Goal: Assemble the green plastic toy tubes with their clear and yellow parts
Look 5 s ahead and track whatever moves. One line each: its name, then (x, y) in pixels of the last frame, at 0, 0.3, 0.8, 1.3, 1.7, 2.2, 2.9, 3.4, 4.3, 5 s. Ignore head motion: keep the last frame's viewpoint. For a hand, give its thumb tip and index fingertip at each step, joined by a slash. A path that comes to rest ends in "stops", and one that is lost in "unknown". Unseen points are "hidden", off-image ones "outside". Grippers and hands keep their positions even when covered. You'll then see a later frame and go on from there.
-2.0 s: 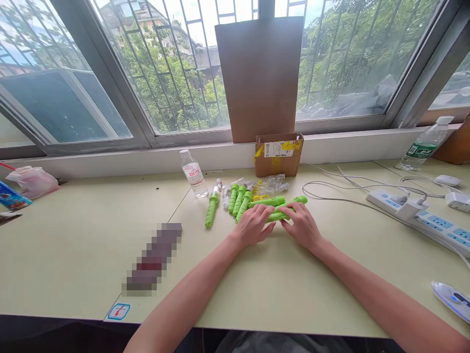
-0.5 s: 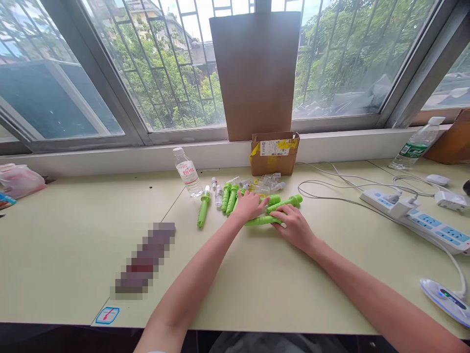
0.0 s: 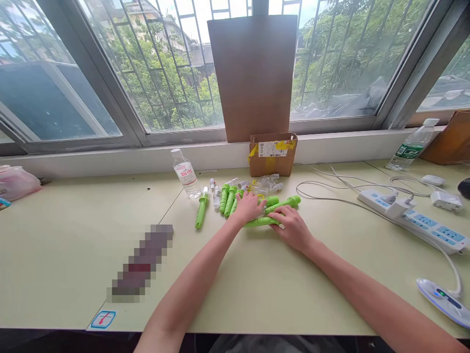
green plastic toy tube: (261, 222) (261, 221) (263, 222) (269, 223) (267, 224) (268, 230) (265, 223) (259, 213) (260, 216) (262, 216)
small yellow plastic part: hidden hidden hidden (268, 212) (267, 217) (266, 216) (280, 205) (274, 209) stops
left hand: (266, 200)/(260, 208) (265, 201)/(259, 209) (258, 205)/(264, 207) (266, 217)/(269, 209) (265, 215)/(266, 209) (262, 220)/(264, 215) (261, 212)/(259, 216) (254, 205)/(252, 210) (268, 217)/(258, 218) (269, 218)/(259, 223)
right hand: (273, 222)/(269, 219) (272, 222)/(269, 219) (272, 223)/(267, 219) (271, 224)/(265, 208) (271, 224)/(268, 217) (268, 224)/(267, 227) (278, 209)/(282, 195) (273, 213)/(273, 202) (271, 220)/(268, 209) (274, 214)/(268, 209)

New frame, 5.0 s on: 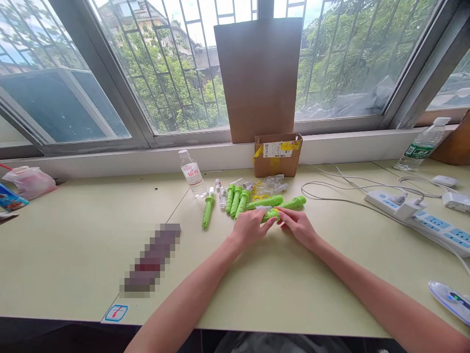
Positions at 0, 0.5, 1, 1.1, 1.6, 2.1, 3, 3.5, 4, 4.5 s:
green plastic toy tube: (267, 216) (267, 215) (268, 215) (267, 215) (269, 215) (270, 215) (271, 219) (270, 221) (266, 226) (265, 227)
left hand: (274, 218)/(264, 223) (276, 218)/(263, 223) (275, 216)/(264, 225) (275, 216)/(265, 226) (276, 215)/(266, 228) (275, 213)/(272, 228) (277, 213)/(271, 230) (275, 212)/(271, 230) (273, 207)/(274, 229) (273, 207)/(274, 229)
right hand: (279, 214)/(273, 209) (281, 212)/(272, 210) (277, 218)/(273, 209) (277, 219)/(273, 209) (278, 220)/(274, 211) (278, 218)/(275, 210) (277, 218)/(281, 216) (278, 218)/(283, 219) stops

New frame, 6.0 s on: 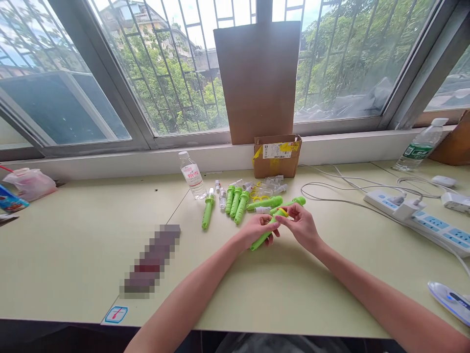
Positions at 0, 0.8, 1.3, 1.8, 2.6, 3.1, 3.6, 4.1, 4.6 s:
green plastic toy tube: (266, 232) (266, 230) (267, 228) (265, 227) (266, 226) (268, 218) (273, 219) (273, 220) (268, 218)
left hand: (282, 223)/(281, 227) (281, 220)/(271, 226) (279, 217)/(276, 226) (274, 213)/(275, 227) (281, 223)/(277, 226) (278, 220)/(271, 225) (275, 224)/(269, 225) (274, 226)/(269, 225) (282, 223)/(270, 227)
right hand: (278, 218)/(290, 218) (278, 220)/(287, 215) (278, 220)/(287, 215) (277, 223)/(285, 216) (278, 221)/(284, 215) (281, 217)/(279, 210) (280, 215)/(287, 217) (279, 217)/(284, 219) (278, 218)/(282, 215)

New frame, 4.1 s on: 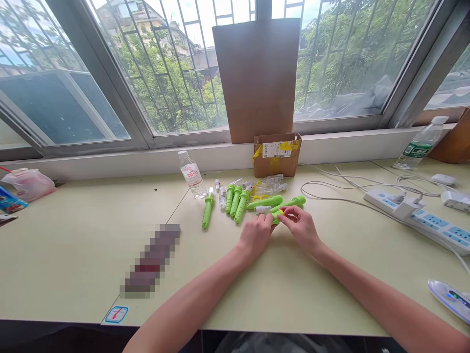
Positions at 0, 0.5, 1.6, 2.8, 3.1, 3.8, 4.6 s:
green plastic toy tube: (272, 219) (268, 217) (264, 228) (272, 213) stops
left hand: (274, 225)/(269, 224) (282, 221)/(270, 226) (278, 214)/(275, 226) (272, 214)/(270, 221) (272, 214)/(268, 219) (270, 210)/(268, 223) (275, 217)/(266, 220)
right hand: (279, 215)/(284, 218) (277, 217)/(281, 214) (277, 221)/(284, 216) (282, 215)/(290, 210) stops

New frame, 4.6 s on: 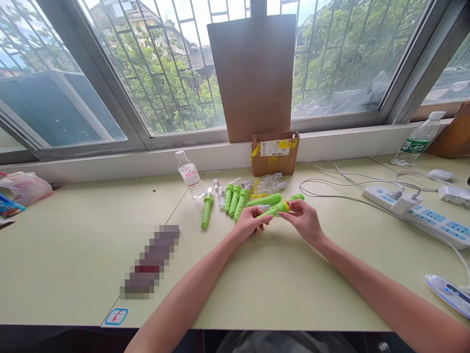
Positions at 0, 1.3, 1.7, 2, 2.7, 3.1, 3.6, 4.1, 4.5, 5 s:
left hand: (274, 216)/(265, 219) (273, 214)/(267, 223) (274, 214)/(270, 228) (271, 212)/(270, 229) (273, 216)/(265, 223) (271, 213)/(267, 224) (269, 210)/(269, 225) (268, 209)/(268, 225) (268, 209)/(269, 226) (269, 209)/(270, 222)

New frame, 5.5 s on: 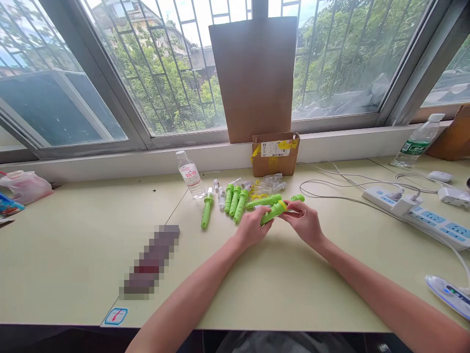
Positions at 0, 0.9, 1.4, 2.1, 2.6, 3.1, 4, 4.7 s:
left hand: (272, 221)/(272, 213) (276, 222)/(270, 219) (276, 220)/(273, 217) (273, 217)/(273, 219) (275, 219)/(274, 221) (276, 222)/(267, 223) (273, 216)/(269, 225) (276, 220)/(266, 222)

